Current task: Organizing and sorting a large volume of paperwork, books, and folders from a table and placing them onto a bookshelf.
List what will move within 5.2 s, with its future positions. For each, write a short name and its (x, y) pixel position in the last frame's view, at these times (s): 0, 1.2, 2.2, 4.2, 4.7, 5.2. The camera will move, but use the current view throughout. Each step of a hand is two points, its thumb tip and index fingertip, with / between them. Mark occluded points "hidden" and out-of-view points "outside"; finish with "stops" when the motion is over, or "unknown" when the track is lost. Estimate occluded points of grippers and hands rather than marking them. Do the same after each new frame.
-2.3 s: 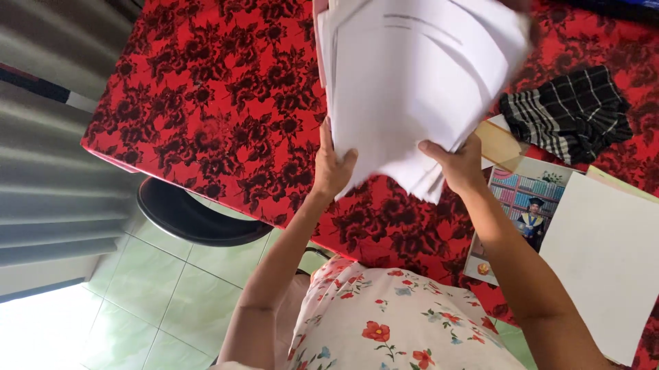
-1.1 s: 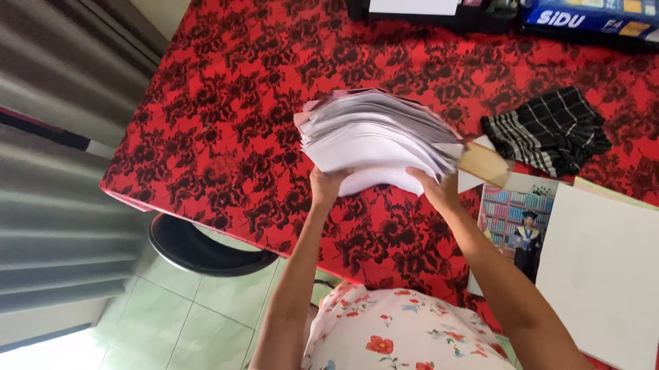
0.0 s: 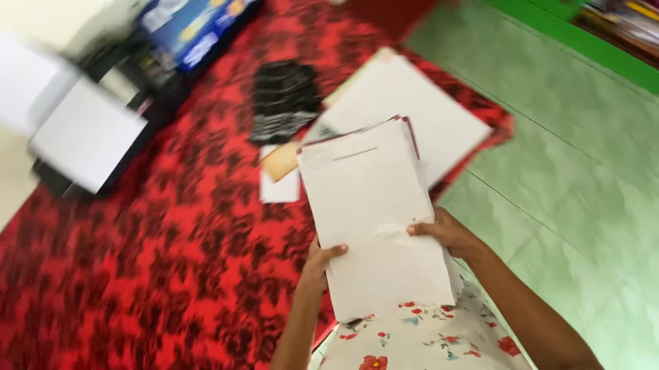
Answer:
thick stack of white papers: (373, 221) outside outside outside stops
left hand: (347, 250)/(338, 228) (610, 106)/(604, 84) outside outside unknown
right hand: (410, 232)/(406, 217) outside outside outside unknown

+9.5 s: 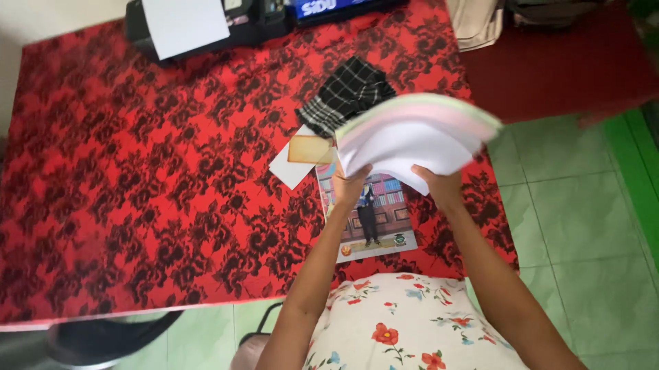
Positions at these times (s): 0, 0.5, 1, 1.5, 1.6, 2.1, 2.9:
paper stack with pink and green folders: (412, 139) (461, 194) (541, 276) outside outside outside outside
left hand: (371, 165)/(360, 153) (392, 215)/(391, 181) (451, 252)/(474, 222) (607, 272)/(617, 249) (651, 273)/outside outside outside
right hand: (415, 166)/(425, 150) (450, 233)/(471, 219) (495, 327)/(516, 316) (622, 338)/(642, 357) (652, 332)/outside outside outside

